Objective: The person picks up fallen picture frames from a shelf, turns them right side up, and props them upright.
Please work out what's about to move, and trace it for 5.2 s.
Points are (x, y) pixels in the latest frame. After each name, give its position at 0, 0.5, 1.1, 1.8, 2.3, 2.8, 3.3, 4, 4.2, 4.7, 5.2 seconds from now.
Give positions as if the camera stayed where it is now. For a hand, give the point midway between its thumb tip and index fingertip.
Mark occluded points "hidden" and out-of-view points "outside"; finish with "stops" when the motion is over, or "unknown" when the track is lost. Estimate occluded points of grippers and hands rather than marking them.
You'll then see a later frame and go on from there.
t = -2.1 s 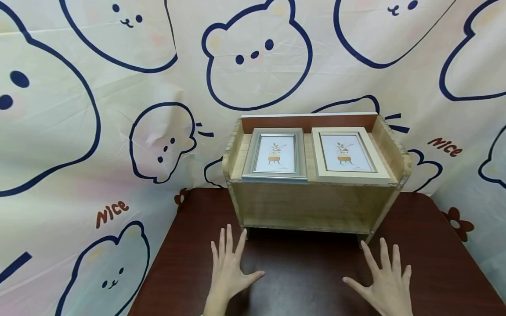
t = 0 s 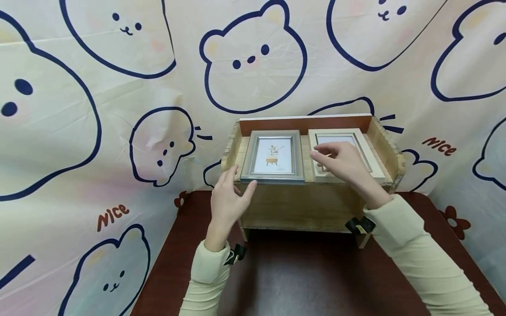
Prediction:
silver-gray picture frame: (273, 155) (273, 155) (273, 155) (273, 156) (272, 152) (273, 144) (274, 137) (275, 134) (275, 133) (275, 129) (276, 127)
left hand: (242, 172) (244, 167) (245, 167) (245, 168) (245, 170) (246, 166) (247, 162) (247, 160) (247, 158) (249, 156) (251, 154)
right hand: (307, 150) (297, 137) (296, 147) (295, 152) (292, 143) (295, 131) (296, 126) (298, 120) (299, 119) (299, 115) (300, 113)

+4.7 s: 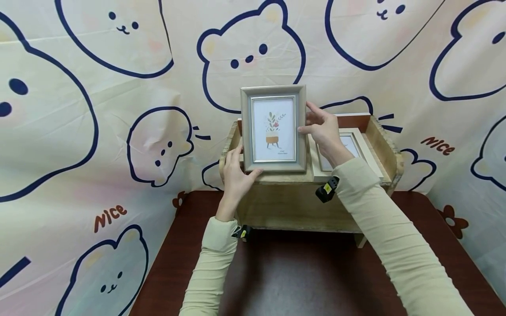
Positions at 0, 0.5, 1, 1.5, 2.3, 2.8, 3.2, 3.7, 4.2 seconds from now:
right hand: (298, 114) (299, 113) (296, 115) (296, 108) (292, 91) (286, 86) (285, 84) (275, 87) (263, 99)

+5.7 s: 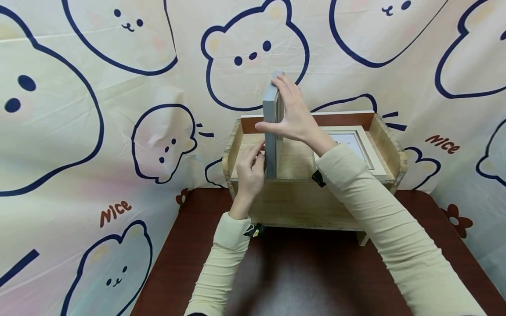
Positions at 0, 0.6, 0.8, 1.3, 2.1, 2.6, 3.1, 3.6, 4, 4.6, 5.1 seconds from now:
left hand: (259, 146) (257, 147) (251, 146) (250, 151) (245, 150) (244, 150) (259, 148) (261, 148) (261, 148) (258, 146) (246, 146)
right hand: (259, 102) (261, 102) (261, 101) (255, 102) (247, 109) (250, 112) (250, 110) (249, 105) (261, 79) (264, 77) (273, 80)

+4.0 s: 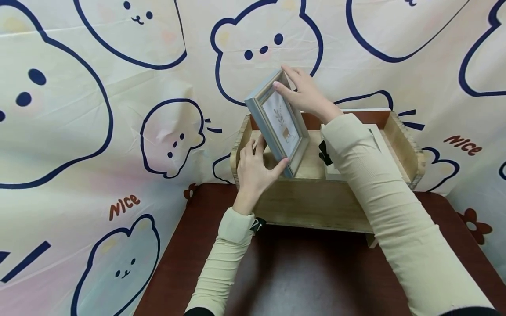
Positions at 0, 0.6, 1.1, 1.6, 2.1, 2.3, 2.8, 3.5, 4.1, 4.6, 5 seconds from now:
left hand: (270, 146) (267, 144) (255, 143) (254, 144) (251, 142) (249, 140) (244, 137) (261, 150) (302, 167) (328, 165) (332, 166)
right hand: (273, 74) (275, 72) (285, 75) (292, 78) (301, 82) (303, 84) (302, 88) (335, 104) (369, 127) (367, 125) (367, 129)

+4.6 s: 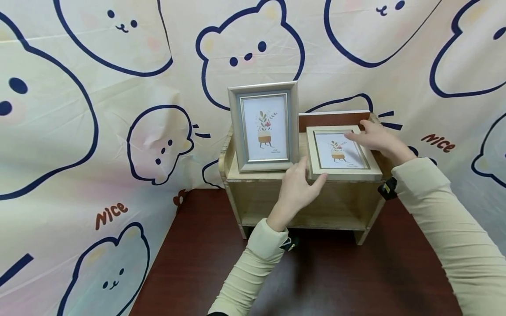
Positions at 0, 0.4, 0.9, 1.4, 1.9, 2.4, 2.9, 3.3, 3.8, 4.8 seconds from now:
cream picture frame: (341, 151) (341, 151) (340, 148) (343, 139) (346, 135) (348, 130) (349, 128) stops
left hand: (312, 165) (316, 166) (317, 164) (318, 163) (318, 162) (317, 159) (316, 156) (313, 155) (315, 160) (327, 168)
right hand: (348, 126) (348, 130) (350, 127) (364, 120) (366, 115) (375, 107) (377, 94) (374, 91) (359, 91) (335, 101)

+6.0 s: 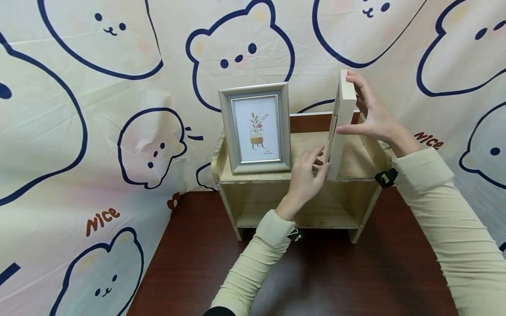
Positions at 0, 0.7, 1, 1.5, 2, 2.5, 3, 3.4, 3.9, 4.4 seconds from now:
left hand: (322, 155) (314, 155) (309, 154) (309, 153) (307, 153) (322, 154) (321, 152) (321, 152) (315, 152) (309, 148)
right hand: (336, 104) (336, 103) (334, 104) (329, 106) (326, 111) (324, 108) (327, 97) (333, 86) (345, 89) (358, 91)

